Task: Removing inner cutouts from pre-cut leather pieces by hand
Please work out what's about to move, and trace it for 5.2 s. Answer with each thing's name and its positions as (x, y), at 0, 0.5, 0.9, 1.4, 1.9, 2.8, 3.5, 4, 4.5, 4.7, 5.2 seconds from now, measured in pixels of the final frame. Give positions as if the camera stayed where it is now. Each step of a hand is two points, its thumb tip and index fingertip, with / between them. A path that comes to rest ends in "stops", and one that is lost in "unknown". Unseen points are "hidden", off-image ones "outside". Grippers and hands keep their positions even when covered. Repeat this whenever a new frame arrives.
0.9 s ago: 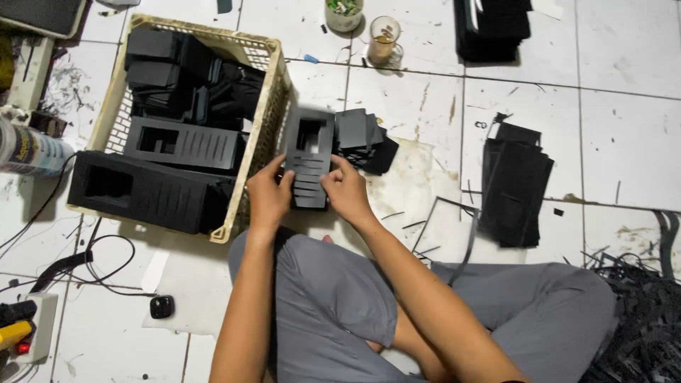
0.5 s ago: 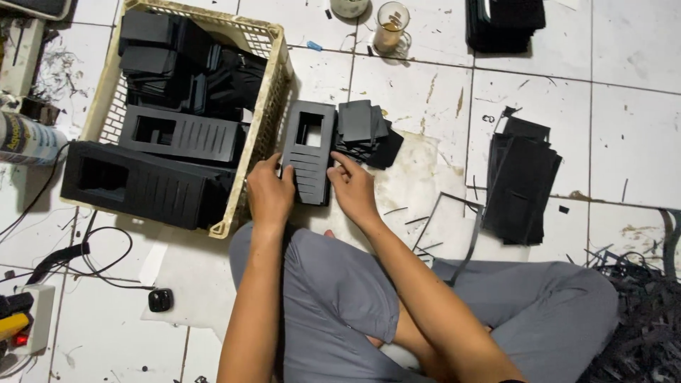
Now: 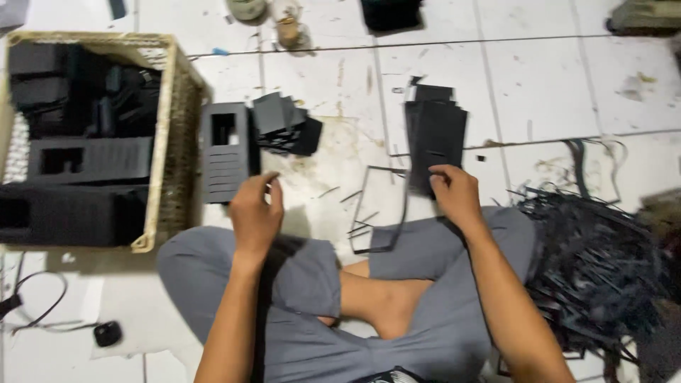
black pre-cut leather piece: (438, 147) (432, 150) (430, 152) (437, 169) (348, 239) (350, 233) (351, 235) (339, 231) (339, 229) stops
thin black leather border strip: hidden hidden hidden hidden hidden hidden hidden (374, 220) (363, 207) (363, 205) (371, 211)
left hand: (275, 182)/(278, 177) (362, 201)/(368, 198) (358, 200)/(365, 197) (352, 193)/(359, 175) (353, 217)/(346, 228) (355, 213)/(361, 212) (354, 218)/(358, 220) (344, 189)/(344, 190) (355, 200)/(351, 198) (363, 212)/(353, 203) (355, 204)/(344, 201)
right hand: (435, 181)/(430, 172) (429, 186)/(452, 173) (444, 184)/(449, 180) (452, 178)/(438, 177) (347, 217)/(344, 215) (365, 210)/(360, 196) (364, 203)/(360, 202) (396, 181)/(391, 181) (361, 199)/(365, 194) (361, 201)/(363, 206) (387, 179)/(384, 187)

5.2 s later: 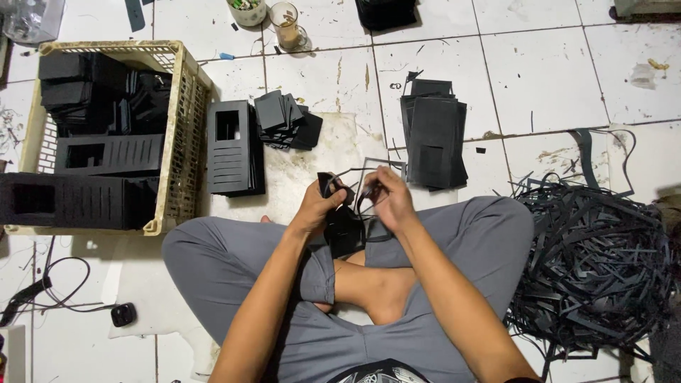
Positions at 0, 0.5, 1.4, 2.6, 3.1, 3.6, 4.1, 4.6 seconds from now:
black pre-cut leather piece: (340, 217) (332, 205) (338, 191) (335, 184) (340, 184) (306, 178) (355, 193) (359, 199)
thin black leather border strip: (360, 194) (359, 207) (343, 224) stops
left hand: (349, 190)/(340, 189) (304, 165)/(311, 164) (333, 174)/(335, 171) (349, 188)/(335, 195) (352, 187)/(347, 186) (315, 165)/(306, 164) (329, 177)/(339, 183) (345, 189)/(343, 193)
right hand: (380, 166)/(378, 174) (397, 180)/(395, 193) (351, 193)/(350, 201) (355, 196)/(365, 211) (351, 195)/(356, 208) (350, 211)/(371, 225) (366, 187)/(362, 184) (355, 193)/(359, 192)

